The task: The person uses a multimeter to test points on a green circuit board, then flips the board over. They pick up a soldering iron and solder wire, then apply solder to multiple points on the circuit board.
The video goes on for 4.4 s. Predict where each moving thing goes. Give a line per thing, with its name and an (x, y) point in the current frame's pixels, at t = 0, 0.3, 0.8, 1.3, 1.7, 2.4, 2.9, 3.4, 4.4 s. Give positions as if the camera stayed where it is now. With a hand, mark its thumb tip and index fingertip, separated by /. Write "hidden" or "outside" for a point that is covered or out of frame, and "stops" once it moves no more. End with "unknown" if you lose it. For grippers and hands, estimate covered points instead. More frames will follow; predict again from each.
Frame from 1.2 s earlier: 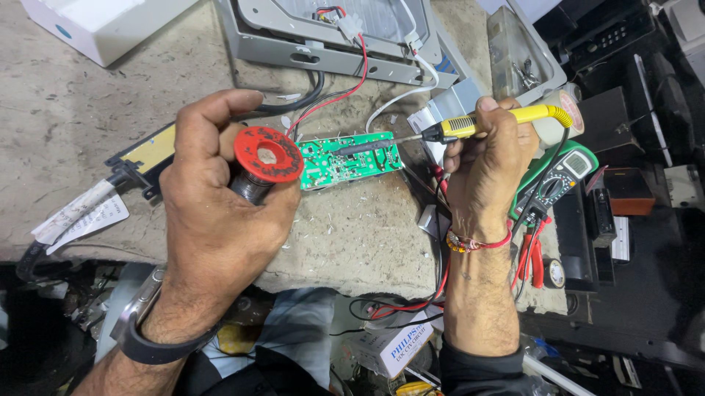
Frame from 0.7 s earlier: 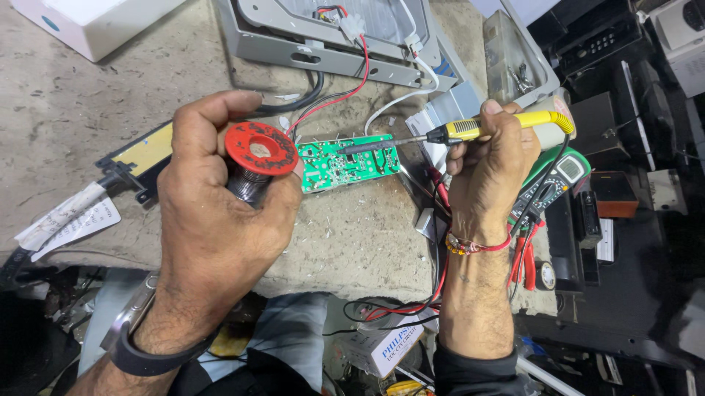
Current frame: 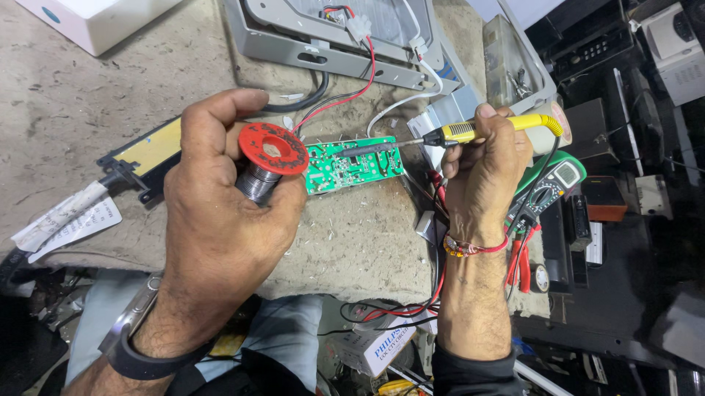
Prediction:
red spool of solder wire: (268, 160) (273, 159) (289, 158) (297, 157) (296, 157) (284, 157) stops
yellow soldering iron: (458, 133) (459, 133) (455, 131) (454, 131) (454, 132) (461, 130) (456, 131) (455, 131) (506, 131)
left hand: (295, 166)/(250, 100) (299, 165)/(257, 100) (309, 170)/(273, 97) (314, 173)/(287, 99) (311, 171)/(283, 99) (302, 169)/(265, 104) (305, 167)/(269, 107) (306, 168)/(266, 107) (310, 172)/(268, 94)
right hand: (493, 109)/(487, 133) (490, 108)/(483, 128) (487, 104)/(480, 129) (486, 106)/(480, 125) (487, 107)/(484, 128) (497, 106)/(491, 129) (488, 106)/(484, 128) (489, 105)/(483, 129) (545, 112)/(530, 127)

